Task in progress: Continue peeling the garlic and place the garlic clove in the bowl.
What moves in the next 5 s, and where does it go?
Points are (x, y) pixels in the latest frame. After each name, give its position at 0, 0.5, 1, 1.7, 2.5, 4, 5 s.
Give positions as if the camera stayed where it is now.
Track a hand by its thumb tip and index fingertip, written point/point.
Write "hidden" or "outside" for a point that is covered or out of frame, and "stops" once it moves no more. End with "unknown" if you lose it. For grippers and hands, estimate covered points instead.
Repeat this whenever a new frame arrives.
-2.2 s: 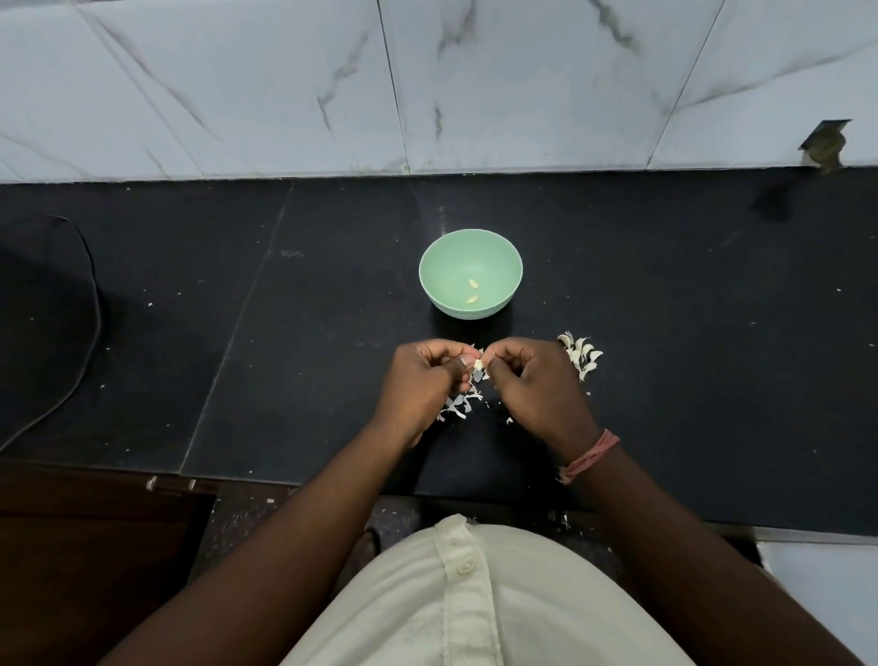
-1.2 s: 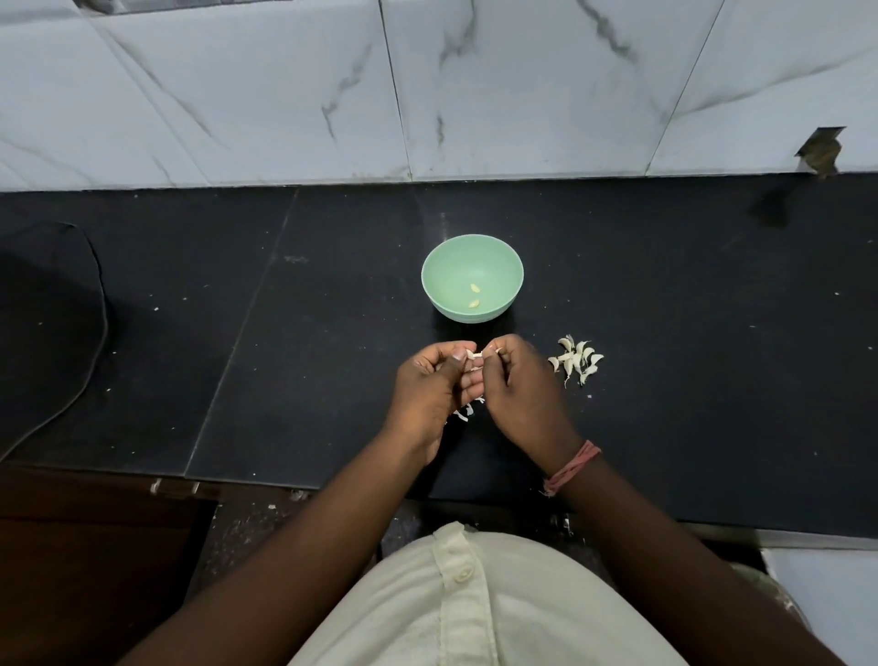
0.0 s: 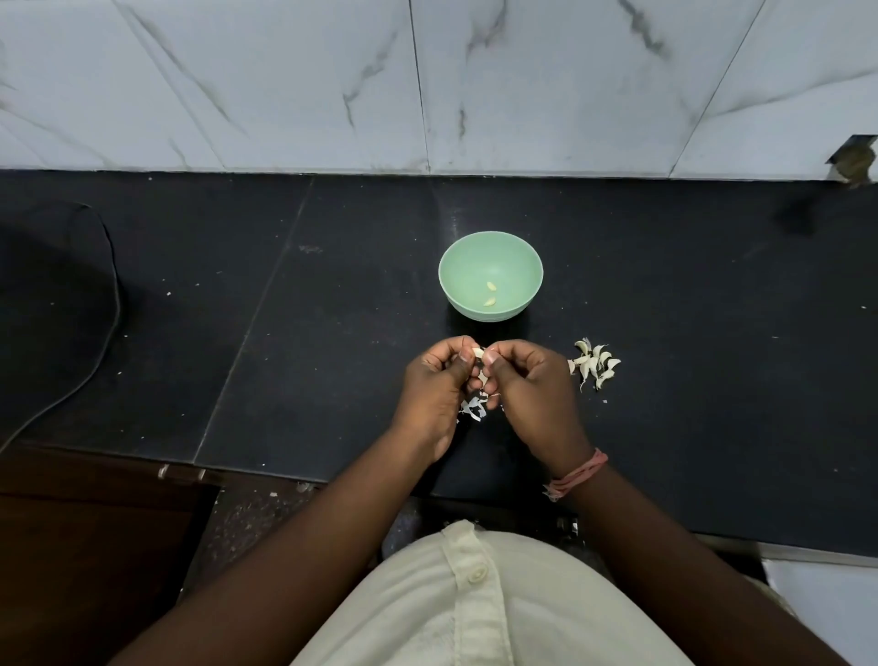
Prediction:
small garlic clove: (477, 353) (483, 378) (489, 380) (496, 387) (495, 382) (482, 377) (486, 384)
left hand: (472, 354)/(483, 351) (476, 377)/(487, 377) (484, 380)/(491, 373) (489, 387)/(492, 380) (495, 378)/(496, 369) (477, 381)/(483, 368) (479, 383)/(486, 374)
right hand: (491, 356)/(480, 365) (492, 385)/(482, 392) (505, 387)/(498, 388) (505, 400)/(506, 403) (504, 389)/(508, 397) (493, 383)/(486, 383) (499, 387)/(490, 388)

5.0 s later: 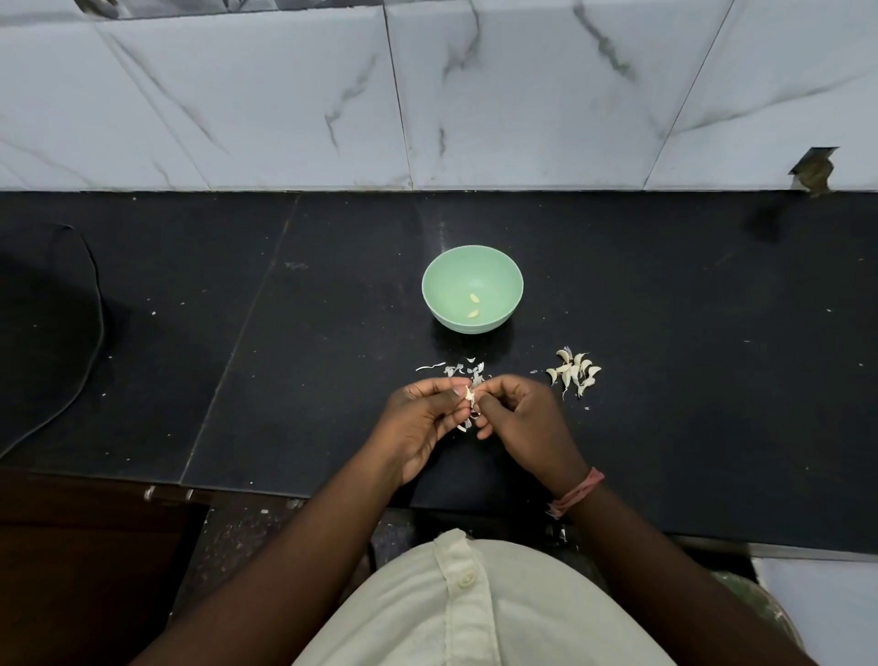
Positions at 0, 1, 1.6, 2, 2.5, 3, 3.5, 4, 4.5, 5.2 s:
small garlic clove: (469, 395) (469, 394) (466, 394) (474, 399) (466, 405) (458, 410) (468, 410) (459, 406) (455, 401) (448, 404)
left hand: (463, 395)/(469, 386) (470, 396)/(474, 383) (461, 399)/(463, 383) (470, 405)/(471, 392) (463, 411)/(463, 396) (455, 416)/(459, 403) (466, 414)/(469, 404) (458, 412)/(461, 401) (454, 413)/(456, 390) (446, 409)/(443, 402)
right hand: (482, 399)/(473, 400) (487, 386)/(488, 390) (501, 396)/(481, 393) (519, 393)/(511, 409) (485, 412)/(472, 401) (466, 416)/(463, 423) (478, 416)/(476, 421) (467, 409)/(468, 417) (465, 405)/(465, 411) (463, 408)/(468, 407)

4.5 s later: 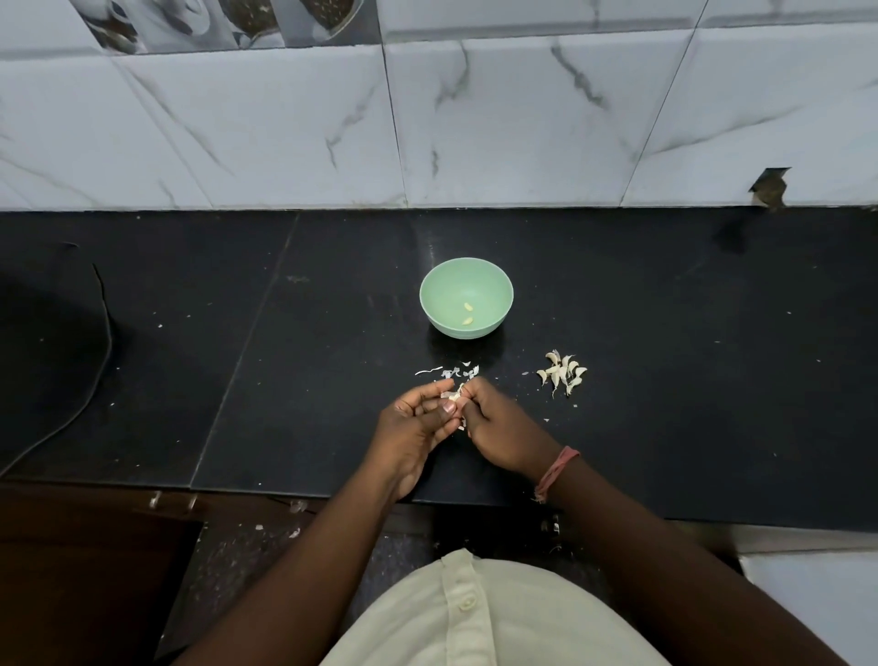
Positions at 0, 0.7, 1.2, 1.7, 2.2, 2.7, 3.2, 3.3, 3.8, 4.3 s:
left hand: (453, 409)/(455, 388) (446, 406)/(443, 400) (443, 405)/(442, 400) (445, 414)/(450, 404) (448, 415)/(452, 404) (450, 418)/(454, 404) (450, 420)/(444, 408) (447, 421)/(442, 407) (438, 408)/(443, 399) (453, 415)/(459, 416)
right hand: (463, 402)/(463, 408) (462, 405)/(467, 403) (479, 411)/(452, 393) (462, 412)/(454, 412) (465, 413)/(459, 416) (472, 410)/(468, 417) (475, 395)/(468, 400) (471, 408)/(462, 397) (460, 412)/(462, 413) (464, 417)/(464, 414)

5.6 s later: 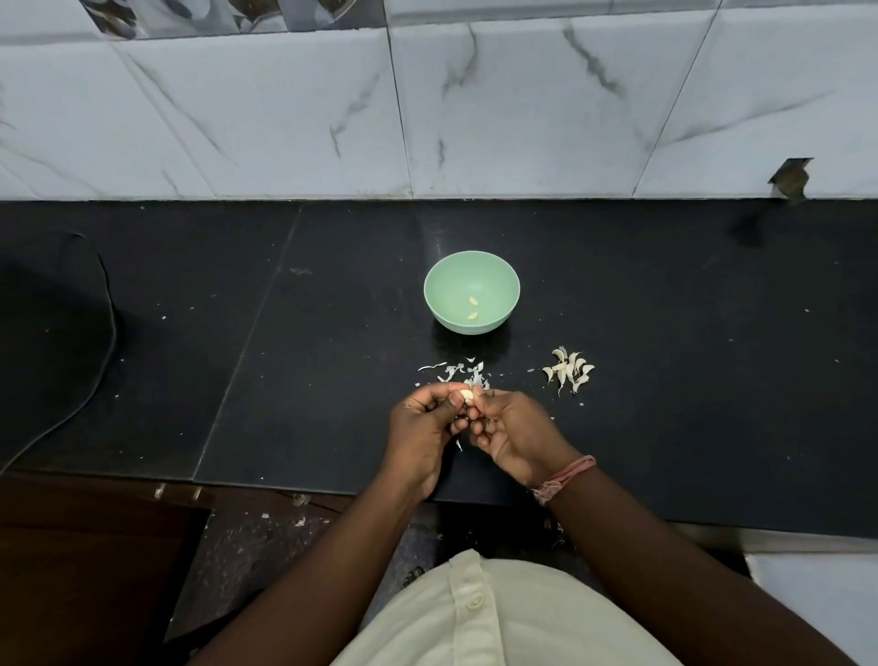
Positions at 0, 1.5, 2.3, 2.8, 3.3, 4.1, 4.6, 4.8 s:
small garlic clove: (468, 395) (467, 384) (472, 387) (473, 382) (462, 378) stops
left hand: (462, 399)/(468, 390) (462, 394)/(461, 377) (466, 393)/(467, 383) (468, 389)/(477, 374) (462, 381)/(472, 371) (460, 379)/(463, 366) stops
right hand: (471, 394)/(464, 403) (482, 386)/(473, 376) (476, 392)/(479, 396) (478, 383)/(480, 389) (484, 376)/(478, 384) (506, 372)/(494, 386) (465, 368)/(464, 373) (465, 369)/(465, 375)

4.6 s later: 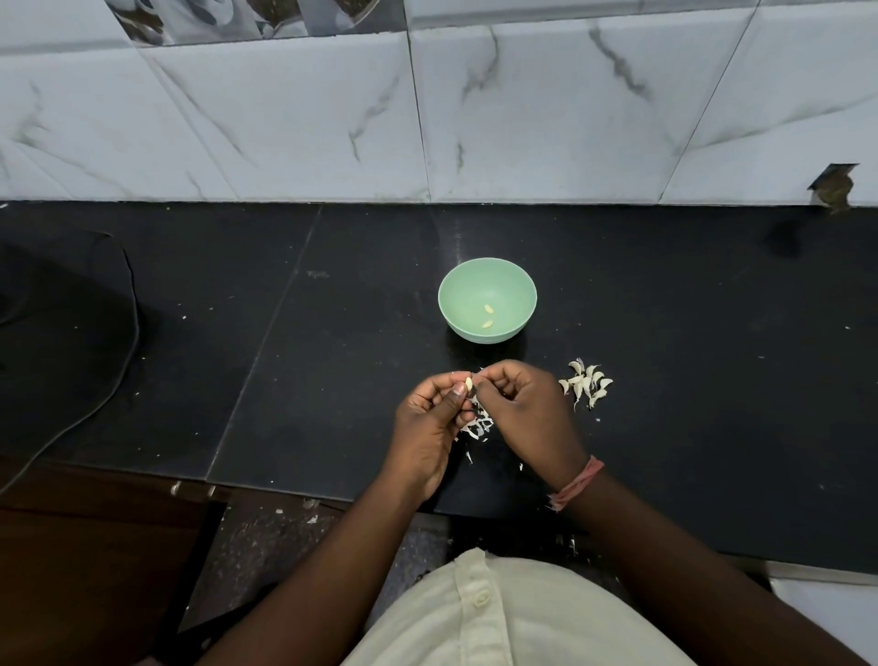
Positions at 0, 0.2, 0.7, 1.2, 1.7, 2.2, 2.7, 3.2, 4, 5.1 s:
small garlic clove: (469, 384) (471, 386) (472, 384) (456, 384) (465, 378) (482, 323) (492, 316) stops
left hand: (466, 390)/(472, 380) (467, 392)/(472, 379) (465, 391)/(471, 380) (457, 394)/(464, 378) (465, 384)/(473, 376) (486, 326)/(485, 325) (469, 375)/(475, 354) (465, 358)/(478, 358) (512, 386)/(525, 382) (558, 396)/(573, 400)
right hand: (477, 381)/(475, 386) (476, 382)/(476, 388) (475, 385)/(472, 394) (489, 384)/(477, 389) (493, 376)/(497, 387) (509, 358)/(500, 352) (524, 377)/(507, 370) (523, 394)/(510, 388) (580, 394)/(575, 393) (572, 400)/(569, 394)

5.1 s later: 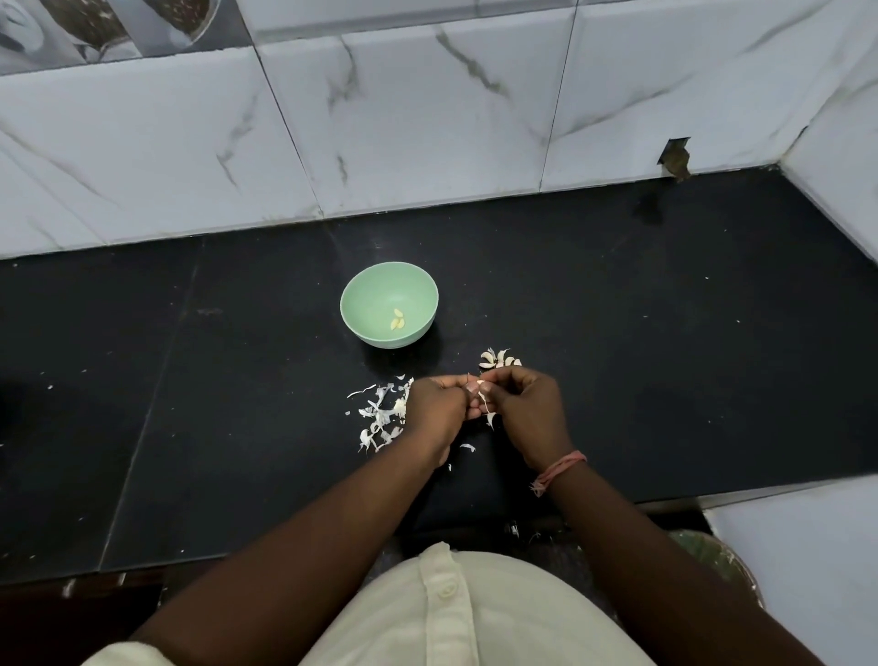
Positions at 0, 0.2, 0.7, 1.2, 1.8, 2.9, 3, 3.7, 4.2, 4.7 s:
unpeeled garlic clove: (484, 397) (474, 391) (453, 396) (455, 391) (458, 386) (459, 388) (459, 389) (461, 379) stops
left hand: (472, 389)/(486, 390) (464, 389)/(475, 385) (450, 396)/(450, 388) (451, 384)/(455, 383) (458, 401)/(460, 385) (460, 383)/(462, 383) (458, 380)/(461, 381) (458, 369)/(462, 380) (447, 375)/(460, 384) (447, 372)/(459, 382)
right hand: (485, 389)/(481, 385) (475, 390)/(475, 377) (459, 392)/(451, 389) (464, 385)/(452, 384) (460, 382)/(460, 384) (469, 384)/(455, 385) (465, 381)/(454, 387) (459, 392)/(457, 376) (467, 382)/(449, 376) (470, 381)/(456, 380)

